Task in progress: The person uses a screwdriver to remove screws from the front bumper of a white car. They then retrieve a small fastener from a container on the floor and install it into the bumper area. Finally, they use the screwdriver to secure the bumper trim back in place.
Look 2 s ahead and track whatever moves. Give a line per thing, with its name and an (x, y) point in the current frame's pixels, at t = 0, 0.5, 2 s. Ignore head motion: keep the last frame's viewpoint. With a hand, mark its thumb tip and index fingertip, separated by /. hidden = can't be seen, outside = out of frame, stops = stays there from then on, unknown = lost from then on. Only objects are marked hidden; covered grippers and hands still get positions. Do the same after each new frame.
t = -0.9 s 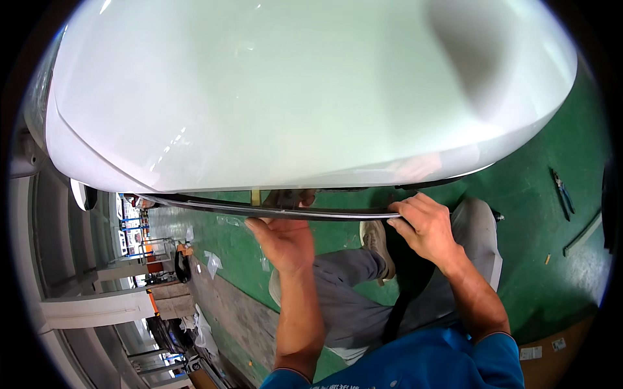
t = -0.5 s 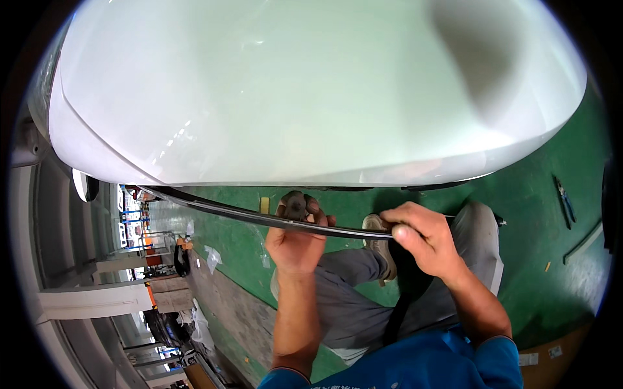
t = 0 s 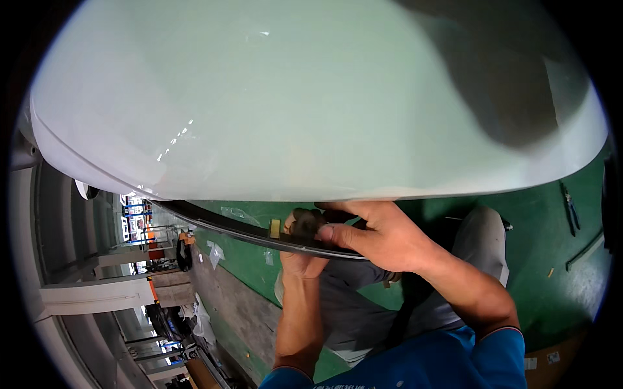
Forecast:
black curved fender panel: (261, 235) (256, 231) (304, 149)
left hand: (291, 226)/(308, 225) (295, 226)/(306, 216) (320, 198)/(336, 181)
right hand: (328, 232)/(322, 204) (315, 229)/(319, 219) (260, 370)/(248, 358)

